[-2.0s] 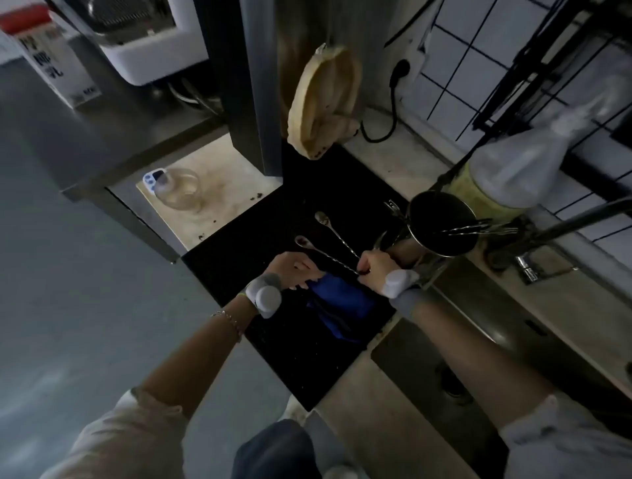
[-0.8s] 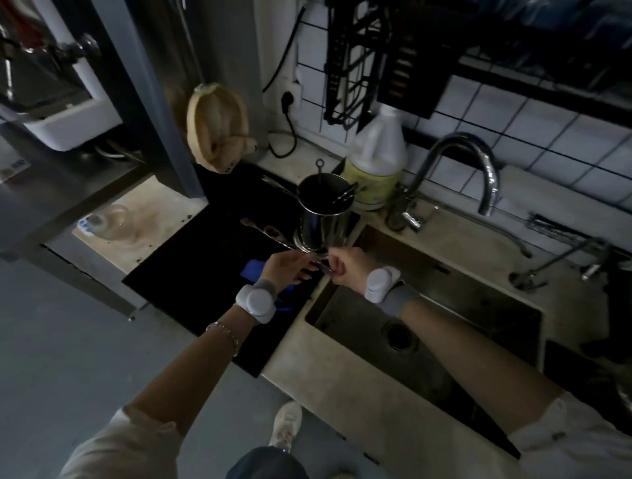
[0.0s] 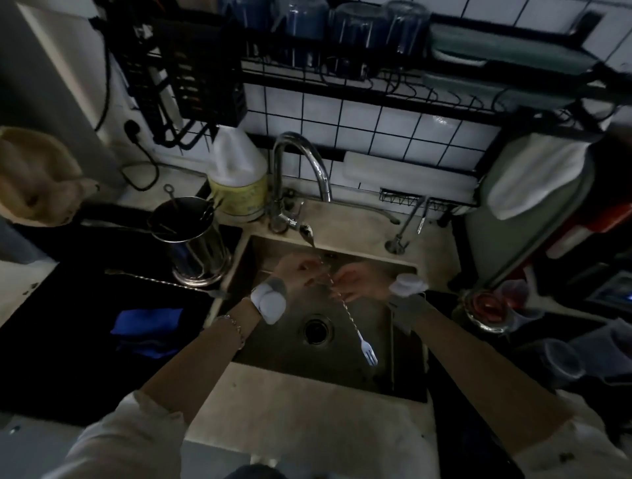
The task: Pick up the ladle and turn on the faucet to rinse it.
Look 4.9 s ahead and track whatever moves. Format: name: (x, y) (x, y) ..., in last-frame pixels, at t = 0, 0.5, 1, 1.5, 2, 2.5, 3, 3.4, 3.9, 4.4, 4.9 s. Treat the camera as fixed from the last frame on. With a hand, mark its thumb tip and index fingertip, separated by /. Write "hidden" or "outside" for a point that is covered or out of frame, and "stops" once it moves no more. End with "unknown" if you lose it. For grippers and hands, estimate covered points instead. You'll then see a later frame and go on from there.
long twisted metal bar spoon: (338, 295) (335, 282) (325, 269) (327, 273) (331, 278) (335, 286) (335, 291) (338, 289) (330, 283) (325, 282) (322, 274)
left hand: (324, 270)/(321, 274) (297, 222)/(294, 216) (309, 203)/(308, 201) (308, 201)/(311, 206) (311, 211)/(314, 208) (324, 199)/(328, 197) (325, 233)/(327, 232) (334, 244)/(337, 242) (341, 242)/(346, 234) (336, 225)/(341, 235) (335, 236)/(338, 238)
right hand: (337, 290)/(336, 285) (335, 279)/(331, 272) (323, 265)/(321, 261) (324, 269)/(321, 269) (329, 275)/(326, 276) (332, 279)/(330, 283) (331, 285)/(328, 287) (335, 285)/(332, 285) (327, 281)/(328, 282) (322, 269)/(324, 277) (324, 257)/(325, 263)

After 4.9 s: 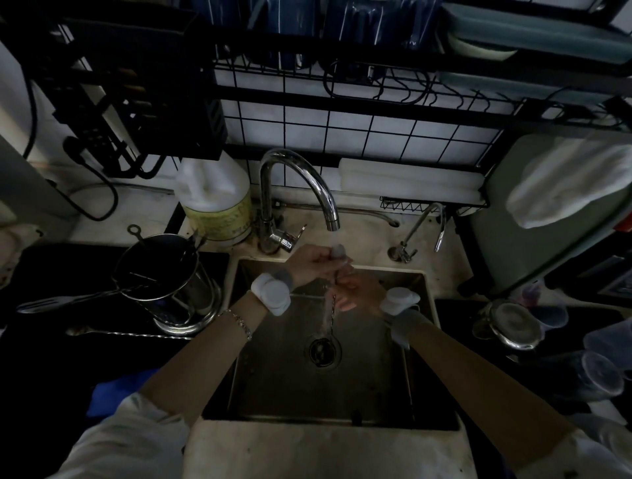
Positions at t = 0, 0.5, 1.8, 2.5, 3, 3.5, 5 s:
long twisted metal bar spoon: (333, 308) (323, 297) (351, 254) (363, 246) (350, 261) (336, 278) (315, 295)
left hand: (344, 264)/(346, 264) (330, 266)/(331, 259) (336, 287)/(340, 292) (330, 297)/(333, 297) (340, 287)/(341, 287) (338, 286)/(337, 284) (316, 303)/(316, 303)
right hand: (331, 287)/(332, 291) (323, 277)/(324, 281) (353, 227)/(350, 235) (373, 218)/(369, 222) (353, 240)/(353, 246) (335, 257)/(342, 270) (330, 261)/(333, 258)

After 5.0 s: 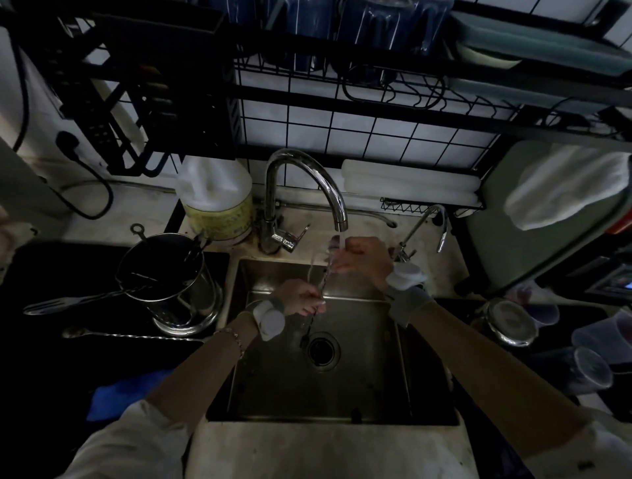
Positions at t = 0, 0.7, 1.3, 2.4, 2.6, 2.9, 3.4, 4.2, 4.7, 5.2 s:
long twisted metal bar spoon: (320, 295) (327, 301) (331, 304) (329, 297) (329, 294) (320, 284) (325, 286) (331, 296) (328, 303) (302, 302)
left hand: (320, 303)/(320, 303) (329, 297)/(328, 295) (338, 293)/(336, 292) (334, 281)/(333, 283) (331, 283)/(333, 277) (321, 280)/(322, 272) (318, 281)/(322, 273) (316, 252)/(313, 230) (307, 252)/(305, 224) (297, 317)/(303, 303)
right hand: (336, 261)/(338, 259) (333, 261)/(337, 266) (340, 267)/(345, 272) (333, 264)/(342, 267) (335, 260)/(341, 263) (333, 258)/(334, 259) (331, 260)/(331, 259) (334, 261)/(335, 264) (333, 271)/(335, 273) (303, 273)/(305, 276)

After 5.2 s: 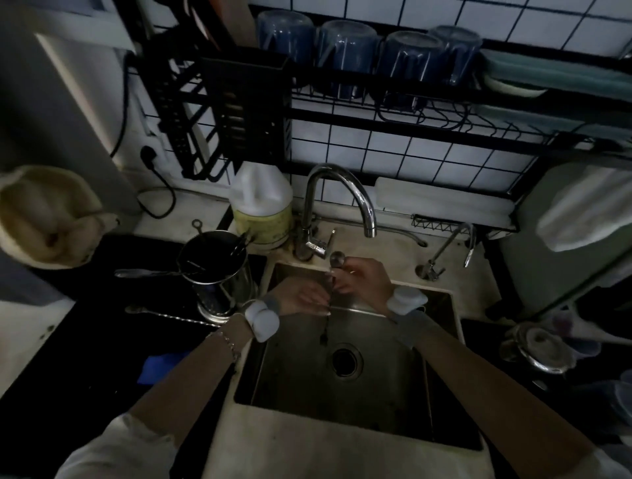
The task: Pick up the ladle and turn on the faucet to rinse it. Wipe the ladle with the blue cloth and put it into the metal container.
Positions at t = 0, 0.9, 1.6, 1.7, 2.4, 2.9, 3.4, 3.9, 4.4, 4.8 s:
long twisted metal bar spoon: (329, 300) (205, 366) (103, 391) (106, 390) (246, 368) (383, 344) (403, 337) (391, 329) (383, 328) (405, 340)
blue cloth: (161, 370) (161, 370) (175, 375) (176, 375) (277, 332) (397, 301) (412, 302) (403, 281) (385, 293) (382, 301)
left hand: (323, 314)/(330, 302) (197, 360)/(209, 361) (95, 382)/(103, 385) (99, 382)/(108, 386) (241, 356)/(248, 360) (378, 344)/(379, 333) (397, 345)/(395, 325) (396, 333)/(392, 338) (383, 325)/(378, 313) (340, 267)/(349, 266)
right hand: (332, 272)/(334, 276) (239, 331)/(239, 331) (179, 379)/(196, 348) (177, 380)/(193, 357) (272, 322)/(266, 314) (410, 281)/(393, 280) (415, 280)/(403, 277) (408, 256)/(402, 251) (391, 280)/(381, 277) (381, 281)/(377, 283)

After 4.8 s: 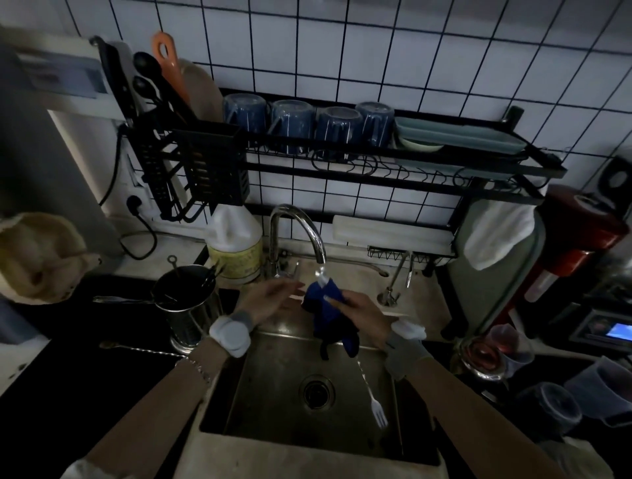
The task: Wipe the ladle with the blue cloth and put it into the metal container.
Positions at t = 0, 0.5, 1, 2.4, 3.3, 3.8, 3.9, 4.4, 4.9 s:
long twisted metal bar spoon: (352, 350) (342, 356) (340, 345) (279, 280) (187, 371) (85, 412) (77, 409) (41, 334) (80, 224)
blue cloth: (331, 316) (319, 328) (324, 338) (352, 370) (234, 379) (108, 415) (115, 413) (123, 410) (123, 410)
left hand: (295, 289)/(303, 288) (300, 294)/(299, 294) (297, 285)/(294, 292) (278, 270)/(280, 276) (173, 357)/(177, 360) (60, 397)/(58, 405) (47, 399)/(47, 402) (11, 320)/(14, 320) (46, 211)/(50, 211)
right hand: (328, 298)/(327, 302) (308, 310)/(314, 318) (315, 320)/(320, 328) (345, 354)/(339, 354) (239, 371)/(241, 370) (126, 402)/(108, 408) (129, 400)/(116, 399) (86, 351)/(79, 359) (102, 280)/(99, 277)

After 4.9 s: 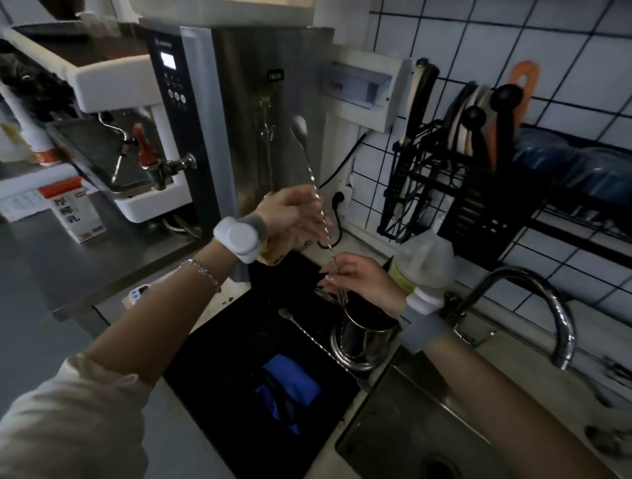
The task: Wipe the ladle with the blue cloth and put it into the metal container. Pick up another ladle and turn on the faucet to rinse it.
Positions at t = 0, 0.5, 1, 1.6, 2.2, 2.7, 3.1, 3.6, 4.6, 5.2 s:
long twisted metal bar spoon: (323, 217) (362, 294) (371, 284) stops
long twisted metal bar spoon: (321, 347) (321, 347) (321, 347) (321, 347) (318, 347) (328, 369) (373, 385) (480, 476) (514, 438) (503, 437)
left hand: (321, 207)/(323, 207) (362, 267)/(362, 269) (308, 270)/(311, 272) (273, 347)/(277, 350) (289, 358)/(290, 359) (288, 370)/(291, 372) (362, 380)/(366, 376) (476, 428)/(485, 426) (500, 335)/(490, 337) (501, 334)/(487, 339)
right hand: (331, 278)/(326, 274) (364, 308)/(368, 293) (333, 354)/(319, 353) (299, 342)/(320, 341) (325, 345)/(329, 334) (324, 367)/(324, 357) (379, 404)/(374, 391) (475, 453)/(473, 457) (510, 421)/(508, 420) (505, 418)/(501, 420)

